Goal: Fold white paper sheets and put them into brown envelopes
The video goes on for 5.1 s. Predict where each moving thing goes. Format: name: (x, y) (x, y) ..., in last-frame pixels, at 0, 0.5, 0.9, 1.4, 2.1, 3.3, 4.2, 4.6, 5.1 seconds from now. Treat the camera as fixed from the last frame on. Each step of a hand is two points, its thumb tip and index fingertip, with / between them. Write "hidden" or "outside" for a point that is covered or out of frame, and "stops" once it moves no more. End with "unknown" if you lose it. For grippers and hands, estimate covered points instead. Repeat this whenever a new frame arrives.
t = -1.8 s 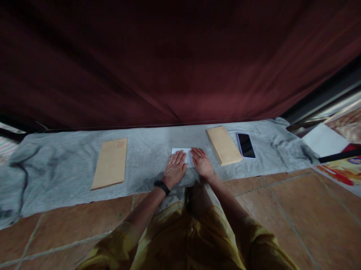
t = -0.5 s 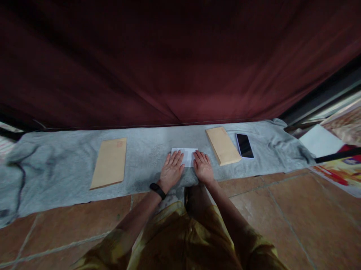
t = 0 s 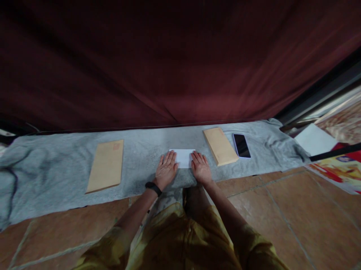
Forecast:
left hand: (177, 165)/(176, 154) (174, 165)/(173, 154) (174, 165)/(173, 154) (173, 165)/(173, 155) (170, 165)/(169, 153) (186, 176)/(183, 163) (183, 178)/(179, 165) stops
right hand: (192, 163)/(191, 155) (181, 164)/(179, 156) (192, 157)/(191, 150) (193, 153)/(190, 151) unknown

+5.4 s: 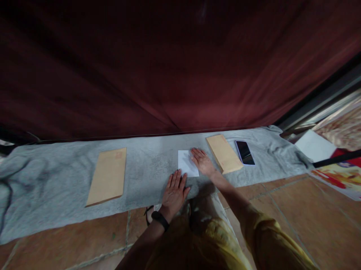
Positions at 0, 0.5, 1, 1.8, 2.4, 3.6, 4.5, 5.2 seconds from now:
left hand: (188, 188)/(186, 175) (184, 188)/(184, 179) (184, 188)/(184, 179) (183, 187)/(184, 179) (186, 181)/(184, 169) (180, 164)/(180, 156) (190, 176)/(189, 164) (187, 177)/(187, 167)
right hand: (192, 160)/(189, 153) (183, 181)/(178, 174) (180, 164)/(176, 158) (186, 183)/(184, 174) (190, 185)/(188, 175) (195, 186)/(194, 173) (196, 184)/(195, 172) (197, 175)/(194, 169)

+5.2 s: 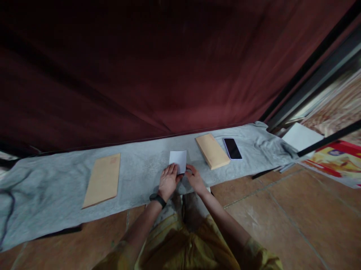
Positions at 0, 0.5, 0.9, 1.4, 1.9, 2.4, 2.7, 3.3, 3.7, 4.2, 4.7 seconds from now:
left hand: (177, 176)/(178, 166) (172, 163)/(174, 161) (173, 167)/(172, 167) (173, 170)/(168, 164) (172, 172)/(169, 162) (171, 172)/(171, 166) (170, 173)/(172, 168) (178, 186)/(175, 175) (179, 175)/(178, 166) (179, 170)/(172, 161) (176, 171)/(171, 161)

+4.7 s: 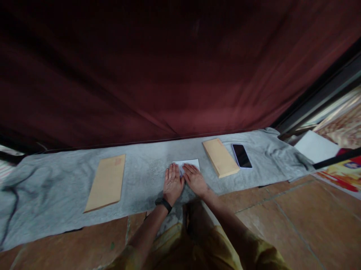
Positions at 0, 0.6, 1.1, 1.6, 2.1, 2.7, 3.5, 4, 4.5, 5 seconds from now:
left hand: (182, 177)/(177, 166) (182, 176)/(177, 166) (174, 177)/(173, 167) (191, 189)/(190, 178) (185, 192)/(182, 179) (184, 192)/(181, 180) (181, 177)/(178, 167) (181, 179)/(178, 169) (186, 191)/(184, 178) (186, 192)/(182, 178)
right hand: (185, 174)/(182, 168) (195, 171)/(193, 163) (195, 171)/(194, 163) (195, 171)/(194, 163) (193, 177)/(190, 168) (195, 188)/(190, 179) (198, 187)/(194, 179) (198, 187)/(194, 179) (193, 186)/(190, 177) (186, 190)/(182, 178)

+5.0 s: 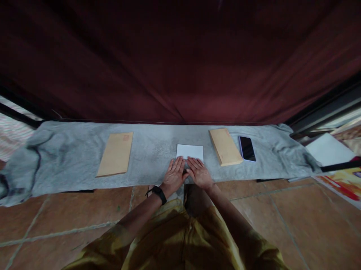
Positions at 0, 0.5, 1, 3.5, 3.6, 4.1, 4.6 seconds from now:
brown envelope with red stamp box: (116, 154) (116, 154) (116, 154) hidden (116, 157) (148, 157) (150, 156)
right hand: (188, 171)/(185, 161) (198, 172)/(196, 161) (204, 170)/(201, 161) (196, 161)/(195, 153) stops

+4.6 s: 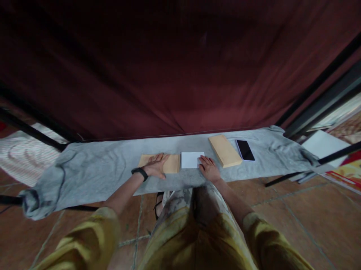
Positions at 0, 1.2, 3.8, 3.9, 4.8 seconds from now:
brown envelope with red stamp box: (159, 164) (158, 165) (158, 172) (157, 171) (158, 168)
left hand: (164, 180)/(169, 157) (168, 180)/(172, 156) (169, 186)/(176, 165) (166, 187)/(173, 164) (164, 182)/(171, 161)
right hand: (201, 166)/(199, 159) (178, 167)/(173, 165) unknown

